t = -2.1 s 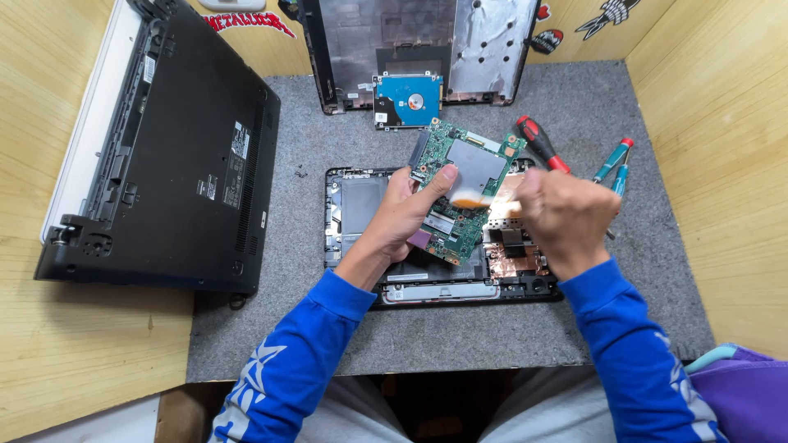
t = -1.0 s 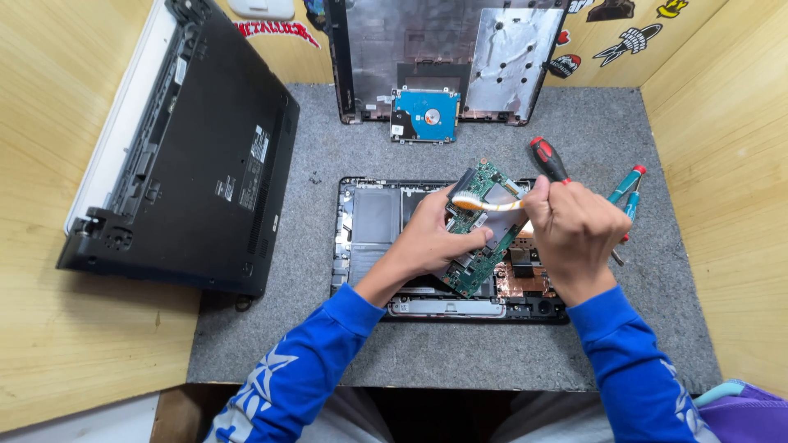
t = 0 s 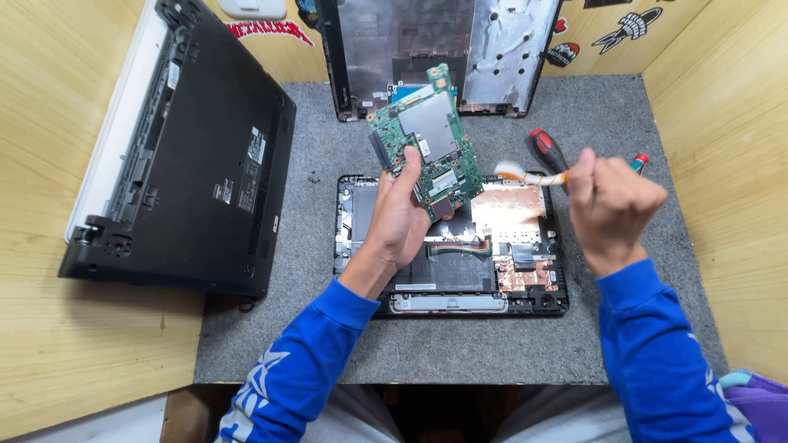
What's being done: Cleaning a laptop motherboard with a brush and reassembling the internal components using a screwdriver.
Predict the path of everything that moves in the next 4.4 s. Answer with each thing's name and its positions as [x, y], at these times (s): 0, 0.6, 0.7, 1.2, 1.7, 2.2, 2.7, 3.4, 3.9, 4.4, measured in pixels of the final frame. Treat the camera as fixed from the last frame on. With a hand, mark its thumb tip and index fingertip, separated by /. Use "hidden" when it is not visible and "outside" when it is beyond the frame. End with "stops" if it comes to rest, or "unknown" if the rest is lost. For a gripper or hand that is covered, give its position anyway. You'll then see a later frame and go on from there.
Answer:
green laptop motherboard: [426, 145] [448, 154] [432, 151] [480, 204] [437, 176] [420, 157] [454, 175] [456, 179] [467, 185] [425, 161]
orange and white toothbrush: [560, 180] [524, 200] [565, 171] [533, 200] [487, 194] [546, 177] [494, 209] [558, 175] [506, 205] [465, 221]
left hand: [412, 149]/[428, 137] [431, 156]/[446, 173] [408, 149]/[436, 157] [461, 179]/[434, 127] [414, 151]/[461, 152] [393, 143]/[443, 135] [433, 165]/[453, 151] [441, 165]/[450, 156] [476, 212]/[470, 181] [399, 139]/[462, 151]
right hand: [587, 150]/[587, 193] [549, 170]/[556, 202] [591, 148]/[597, 186] [499, 206]/[509, 218] [475, 209]/[500, 178] [541, 178]/[555, 183] [494, 207]/[506, 213] [558, 174]/[567, 182] [502, 206]/[513, 211] [467, 220]/[477, 228]

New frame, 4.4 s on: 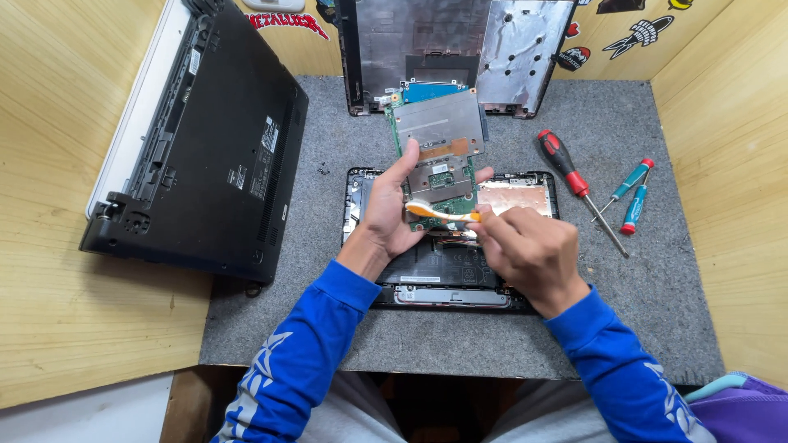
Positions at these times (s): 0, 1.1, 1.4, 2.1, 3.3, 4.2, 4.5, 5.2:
green laptop motherboard: [437, 156] [407, 151] [408, 150] [382, 143] [437, 168] [450, 182] [471, 195] [469, 197]
orange and white toothbrush: [473, 218] [530, 176] [462, 233] [560, 186] [535, 175] [494, 196] [633, 118] [597, 136]
left hand: [413, 133]/[473, 148] [361, 135]/[416, 108] [368, 140]/[436, 123] [352, 130]/[401, 115] [383, 136]/[470, 159] [443, 154]/[461, 148] [467, 193]/[458, 162] [469, 199]/[447, 138]
right hand: [475, 216]/[484, 224] [529, 179]/[547, 195] [470, 236]/[481, 240] [561, 188]/[581, 196] [530, 176]/[546, 180] [488, 199]/[508, 208] [612, 152]/[644, 123] [573, 161]/[579, 136]

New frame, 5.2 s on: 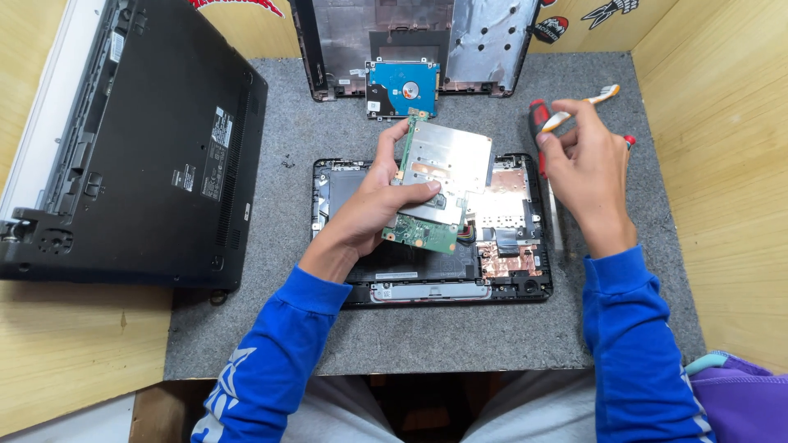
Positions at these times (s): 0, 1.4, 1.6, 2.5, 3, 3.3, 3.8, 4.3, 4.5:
green laptop motherboard: [437, 185] [460, 232] [459, 235] [457, 233] stops
large red and black screwdriver: [545, 162] [561, 137] [533, 156] [522, 168] [502, 161] [496, 158] [498, 163] [505, 159] [528, 150]
left hand: [437, 187]/[412, 121] [452, 225]/[451, 159] [466, 250]/[479, 182] [469, 249]/[470, 198] [467, 251]/[474, 194] [476, 212]/[492, 178] [488, 206]/[494, 163] [492, 205]/[468, 206] [479, 191]/[478, 190]
right hand: [548, 140]/[553, 112] [583, 121]/[619, 96] [539, 141]/[579, 114] [527, 157]/[569, 123] [490, 166]/[504, 137] [500, 154]/[490, 133] [478, 178]/[500, 148] [513, 168]/[508, 121] [534, 153]/[542, 117]

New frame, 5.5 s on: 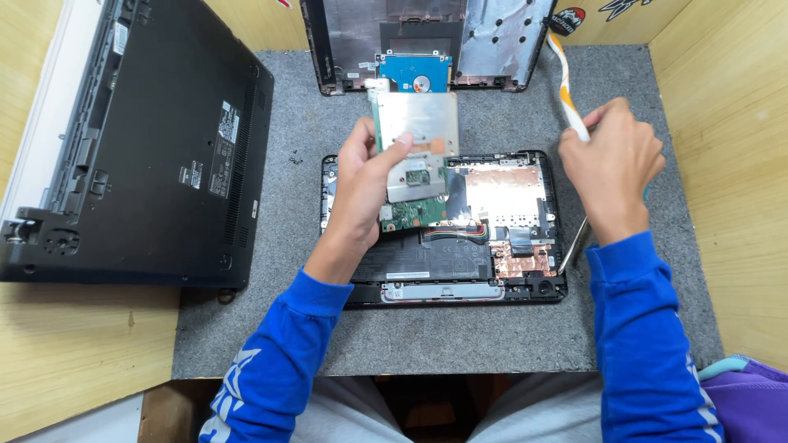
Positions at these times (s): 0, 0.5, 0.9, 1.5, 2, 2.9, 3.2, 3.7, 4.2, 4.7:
green laptop motherboard: [412, 158] [375, 147] [385, 150] [390, 152] [387, 153] [345, 132] [359, 137] [362, 137] [363, 137] [384, 135]
orange and white toothbrush: [565, 91] [573, 263] [533, 301] [535, 322] [569, 217] [499, 223] [483, 220] [449, 240] [478, 204] [494, 173]
large red and black screwdriver: [587, 219] [616, 203] stops
left hand: [409, 137]/[390, 145] [368, 125]/[366, 112] [375, 127]/[372, 111] [380, 129]/[378, 117] [380, 130]/[378, 121] [308, 120]/[332, 115] [322, 125]/[331, 110] [325, 121]/[338, 109] [327, 119]/[336, 105] [358, 101]/[366, 77]
right hand: [577, 137]/[590, 130] [583, 295]/[591, 304] [551, 335]/[556, 343] [543, 358]/[550, 365] [579, 243]/[589, 252] [512, 240]/[522, 234] [502, 246]/[511, 243] [470, 265]/[476, 258] [494, 227]/[504, 229] [512, 190]/[518, 186]

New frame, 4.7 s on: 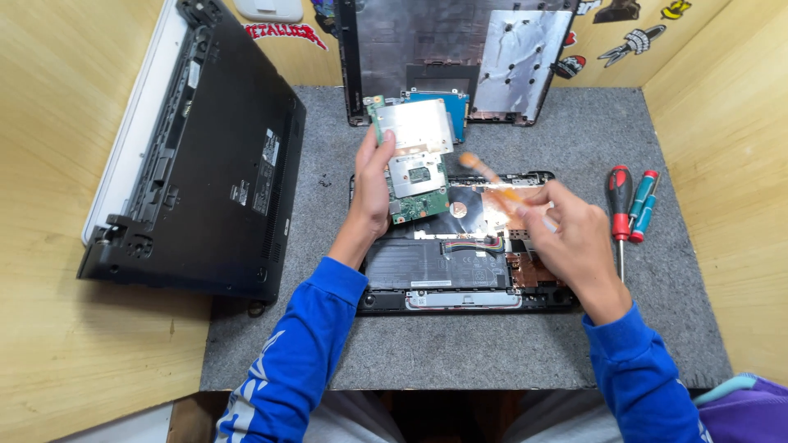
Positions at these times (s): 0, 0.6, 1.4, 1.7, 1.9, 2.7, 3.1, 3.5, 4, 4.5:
green laptop motherboard: [412, 159] [417, 150] [443, 160] [464, 177] [470, 176] [637, 84] [632, 134] stops
orange and white toothbrush: [512, 193] [507, 184] [506, 157] [525, 163] [538, 157] [684, 72] [723, 110] [648, 120] [562, 138] [562, 138]
large red and black screwdriver: [621, 225] [621, 225] [621, 225] [621, 225] [621, 225] [621, 225] [621, 225] [621, 225] [621, 225] [637, 229]
left hand: [389, 129]/[394, 109] [388, 126]/[396, 140] [401, 148]/[451, 134] [446, 177]/[469, 173] [447, 164]/[460, 173] [442, 166]/[449, 173] [486, 216]/[479, 202] [493, 241]/[482, 235] [503, 245]/[500, 221] [474, 206]/[484, 209]
right hand: [527, 210]/[533, 206] [517, 199]/[513, 183] [517, 177]/[499, 155] [532, 179]/[522, 169] [536, 179]/[530, 165] [626, 100]/[648, 106] [706, 137]/[721, 126] [643, 144]/[645, 128] [611, 210]/[600, 190] [627, 204]/[670, 192]

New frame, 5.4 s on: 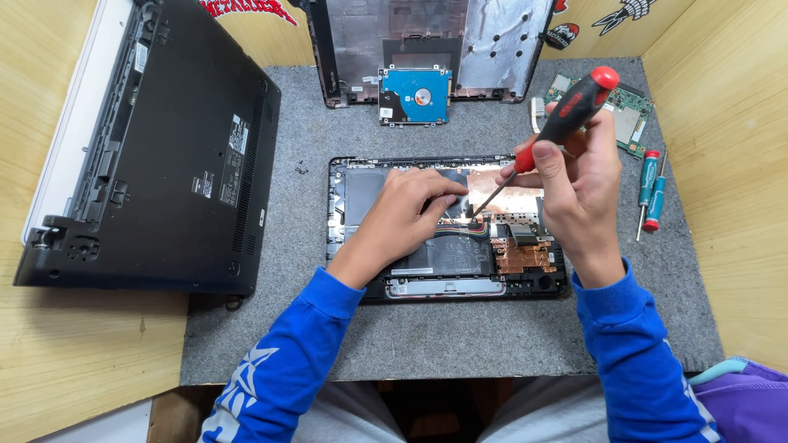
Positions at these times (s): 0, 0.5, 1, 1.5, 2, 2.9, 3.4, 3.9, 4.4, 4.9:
large red and black screwdriver: [528, 156] [556, 169] [530, 175] [524, 200] [529, 197] [506, 192] [534, 185] [587, 157] [555, 161] [517, 215]
left hand: [451, 198]/[467, 195] [460, 214]/[474, 211] [488, 210]/[508, 187] [508, 213]/[474, 212] [503, 208]/[475, 212] [494, 206]/[500, 203] [498, 203]/[514, 191] [473, 194]/[492, 182] [297, 232]/[293, 214] [303, 206]/[315, 201]
right hand: [539, 140]/[553, 125] [541, 151]/[557, 139] [523, 166]/[538, 139] [499, 184]/[501, 175] [496, 198]/[512, 159] [529, 169]/[502, 152] [525, 165]/[532, 135] [592, 134]/[601, 107] [542, 145]/[541, 138] [507, 208]/[517, 187]

